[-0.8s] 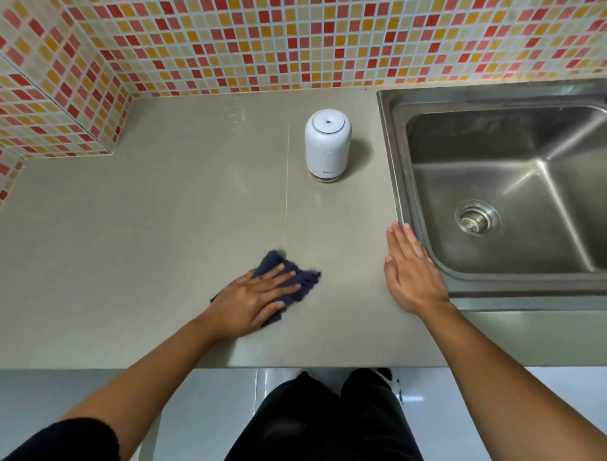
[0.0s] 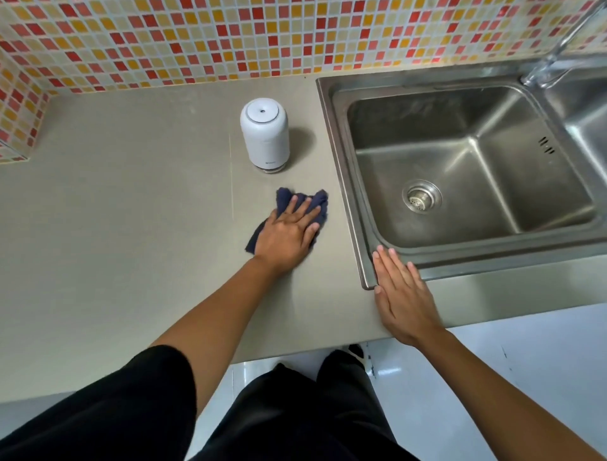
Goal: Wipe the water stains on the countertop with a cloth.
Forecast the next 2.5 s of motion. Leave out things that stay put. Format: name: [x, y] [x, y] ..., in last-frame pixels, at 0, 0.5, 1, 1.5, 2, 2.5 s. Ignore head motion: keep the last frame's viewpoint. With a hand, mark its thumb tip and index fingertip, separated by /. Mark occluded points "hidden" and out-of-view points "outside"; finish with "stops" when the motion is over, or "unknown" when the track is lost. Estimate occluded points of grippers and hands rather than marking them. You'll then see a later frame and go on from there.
dark blue cloth: [292, 219] [346, 333] [469, 197] [513, 155] outside outside
left hand: [318, 231]/[321, 212] [368, 354]/[372, 337] [493, 219]/[490, 175] [493, 145]/[474, 96] outside outside
right hand: [381, 285]/[379, 253] [416, 263]/[411, 233] [505, 167]/[473, 180] [532, 129]/[531, 117] outside outside

